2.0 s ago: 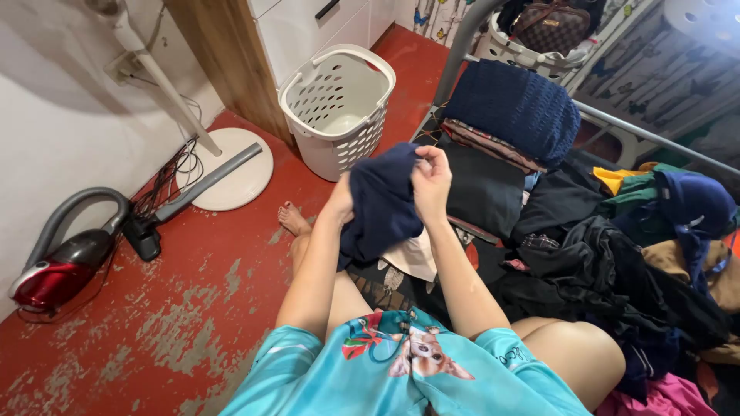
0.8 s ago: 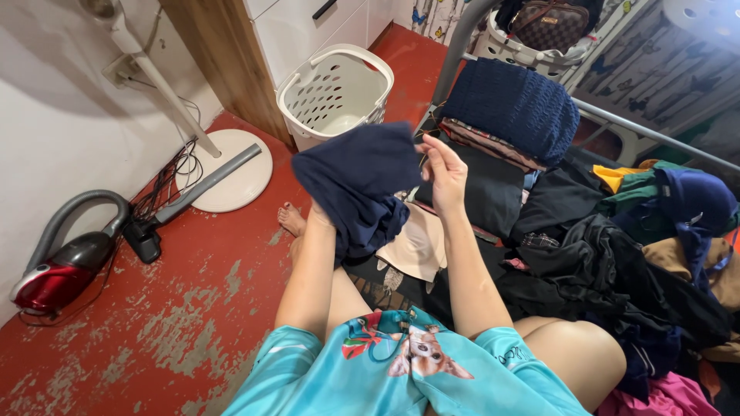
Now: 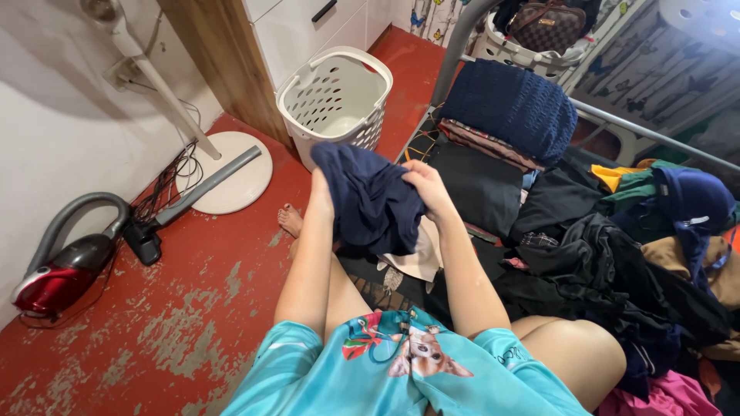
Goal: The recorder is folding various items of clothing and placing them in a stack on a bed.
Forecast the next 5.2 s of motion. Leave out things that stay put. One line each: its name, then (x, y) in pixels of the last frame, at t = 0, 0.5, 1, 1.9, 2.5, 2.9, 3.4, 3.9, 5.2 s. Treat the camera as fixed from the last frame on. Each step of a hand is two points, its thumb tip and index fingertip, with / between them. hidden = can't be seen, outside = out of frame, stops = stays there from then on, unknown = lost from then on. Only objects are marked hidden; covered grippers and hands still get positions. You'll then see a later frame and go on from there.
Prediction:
navy blue printed T-shirt: (370, 199) (376, 197) (371, 198) (370, 175) (358, 174) (345, 171) (338, 160) (329, 173) (346, 175)
left hand: (328, 148)/(349, 150) (360, 156)/(356, 157) (364, 153)/(356, 146) (320, 156)/(319, 157) (276, 156)/(276, 163) (255, 156)/(251, 166) (258, 161)/(246, 141) (268, 151)/(271, 140) (258, 161)/(259, 148)
right hand: (404, 176)/(399, 174) (396, 177)/(390, 147) (388, 180)/(392, 168) (411, 170)/(421, 129) (443, 153)/(448, 150) (434, 155)/(437, 153) (408, 140)/(420, 143) (397, 151)/(398, 145) (449, 135)/(440, 125)

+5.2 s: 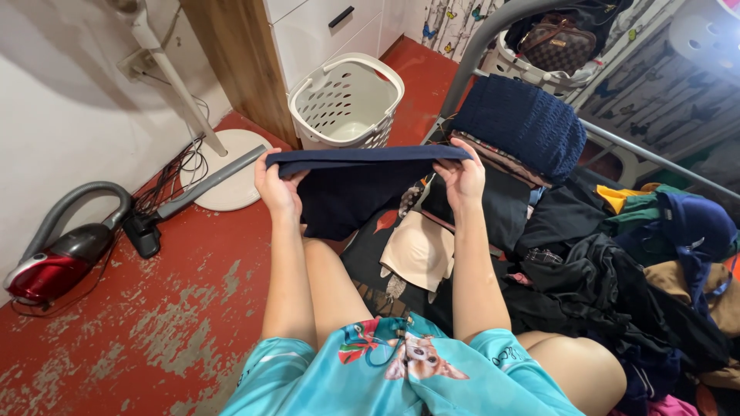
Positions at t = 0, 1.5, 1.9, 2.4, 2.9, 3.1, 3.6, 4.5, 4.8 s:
navy blue printed T-shirt: (358, 183) (364, 190) (365, 191) (375, 204) (388, 204) (389, 206) (412, 202) (432, 211) (432, 222)
left hand: (274, 163)/(276, 151) (280, 145)/(287, 147) (302, 138)/(301, 149) (374, 149)/(363, 155) (393, 164)/(389, 167) (405, 176)/(401, 169) (427, 192)/(412, 180) (412, 204)/(420, 198) (419, 217)/(423, 211)
right hand: (461, 151)/(453, 140) (449, 146)/(435, 150) (433, 159)/(426, 158) (384, 177)/(382, 159) (401, 167)/(419, 145) (401, 179)/(402, 167) (425, 171)/(427, 160) (460, 171)/(455, 161) (463, 177)/(461, 152)

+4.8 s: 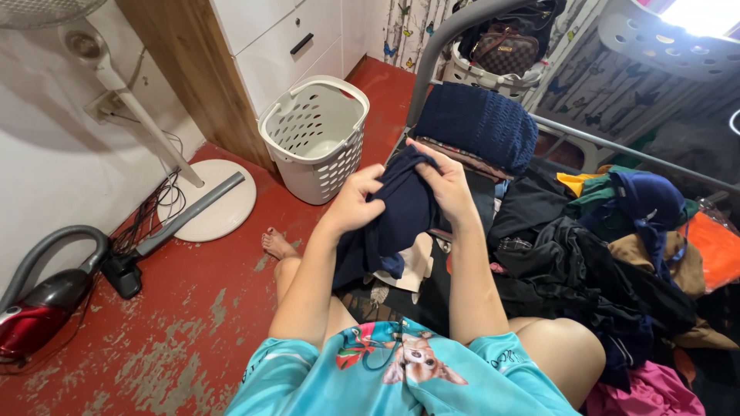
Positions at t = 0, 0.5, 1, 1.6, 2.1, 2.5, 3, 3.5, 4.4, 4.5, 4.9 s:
navy blue printed T-shirt: (393, 210) (391, 225) (402, 220) (417, 212) (435, 193) (458, 194) (422, 221) (370, 184) (346, 183) (352, 183) (360, 173)
left hand: (380, 207)/(383, 201) (382, 199)/(395, 196) (394, 191)/(398, 187) (412, 187)/(416, 179) (424, 195)/(415, 191) (424, 200)/(428, 198) (419, 199)/(422, 178) (348, 189)/(358, 175) (329, 196)/(331, 188) (333, 198)/(328, 188) (338, 193)/(336, 183)
right hand: (417, 165)/(413, 143) (404, 210)/(394, 182) (424, 195)/(425, 184) (439, 181)/(434, 175) (470, 154)/(460, 149) (496, 145)/(494, 142) (423, 173)/(418, 165) (407, 134)/(404, 136) (367, 133)/(359, 127) (377, 134)/(368, 130) (395, 129)/(385, 122)

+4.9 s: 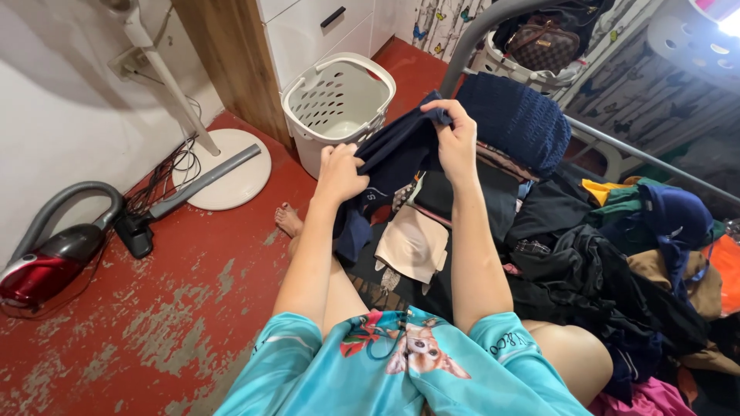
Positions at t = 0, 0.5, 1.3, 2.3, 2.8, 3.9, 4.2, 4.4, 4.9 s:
navy blue printed T-shirt: (391, 159) (383, 160) (360, 176) (346, 164) (330, 162) (344, 169) (359, 169) (363, 175) (377, 165)
left hand: (364, 178)/(363, 167) (333, 181)/(336, 173) (363, 148)/(363, 139) (340, 118)/(336, 110) (325, 120)/(320, 114) (334, 126)/(332, 121) (358, 138)/(359, 126) (373, 142)/(372, 126) (366, 156)/(360, 145)
right hand: (434, 118)/(425, 109) (440, 113)/(432, 106) (374, 163)/(374, 128) (384, 137)/(393, 128) (392, 132)/(387, 129) (389, 153)/(392, 148) (377, 146)/(401, 111) (374, 148)/(377, 123) (399, 128)/(395, 119)

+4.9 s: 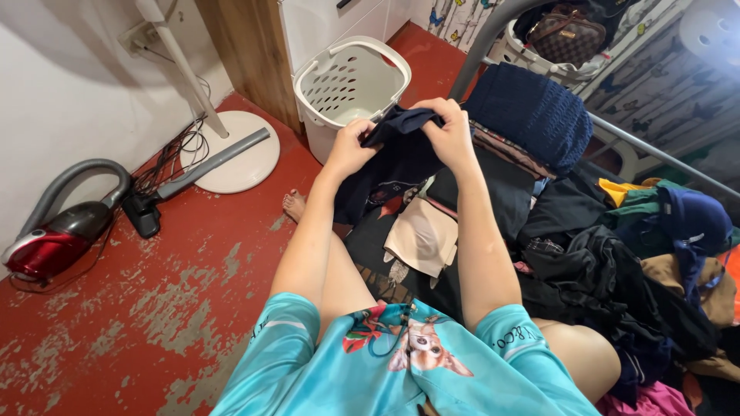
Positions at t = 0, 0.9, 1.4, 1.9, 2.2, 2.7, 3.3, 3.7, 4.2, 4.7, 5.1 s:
navy blue printed T-shirt: (391, 156) (403, 144) (411, 130) (418, 129) (419, 130) (419, 131) (424, 134) (456, 131) (510, 156) (506, 193) (495, 196)
left hand: (379, 147)/(374, 135) (355, 160)/(357, 150) (360, 146)/(363, 135) (362, 152)/(358, 151) (375, 156)/(369, 139) (368, 154)/(370, 146) (384, 159)/(383, 154) (369, 159)/(369, 148) (415, 141)/(414, 131) (420, 200)/(432, 191) (425, 204)/(437, 199)
right hand: (417, 119)/(413, 109) (473, 101)/(466, 88) (501, 91)/(505, 78) (513, 98)/(515, 84) (511, 91)/(513, 76) (514, 88)/(515, 73) (520, 90)/(523, 75) (554, 104)/(558, 90) (622, 172)/(618, 159) (600, 227)/(596, 225) (591, 246)/(595, 243)

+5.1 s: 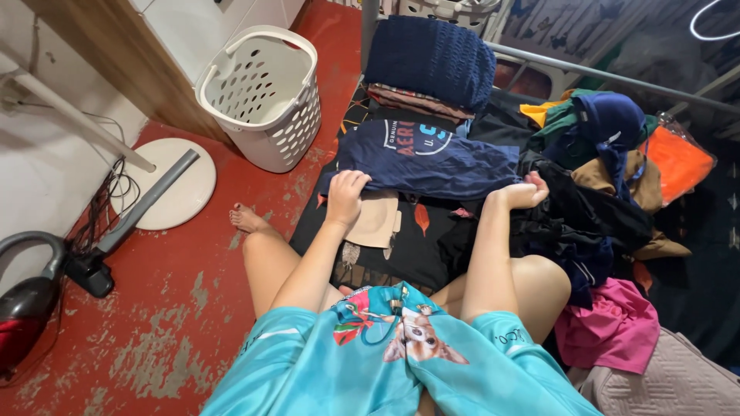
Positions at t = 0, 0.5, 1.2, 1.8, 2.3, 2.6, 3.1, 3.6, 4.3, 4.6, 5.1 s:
navy blue printed T-shirt: (428, 159) (422, 158) (418, 158) (425, 157) (423, 161) (425, 160) (445, 156) (447, 152) (455, 163) (457, 161) (469, 159)
left hand: (360, 188)/(369, 179) (357, 192)/(363, 179) (335, 161)/(349, 154) (344, 166)/(343, 140) (355, 148)/(340, 150) (341, 146)/(346, 144) (399, 121)/(405, 108) (409, 146)/(401, 134) (416, 160)/(408, 144) (419, 152)/(416, 131) (447, 161)/(453, 176)
right hand: (531, 180)/(533, 175) (368, 195)/(353, 167) (364, 193)/(361, 181) (354, 184)/(357, 183) (390, 138)/(392, 140) (387, 150)/(394, 145) (379, 153)/(405, 127) (426, 154)/(438, 137) (437, 168)/(463, 141) (398, 190)/(433, 148) (465, 176)/(465, 171)

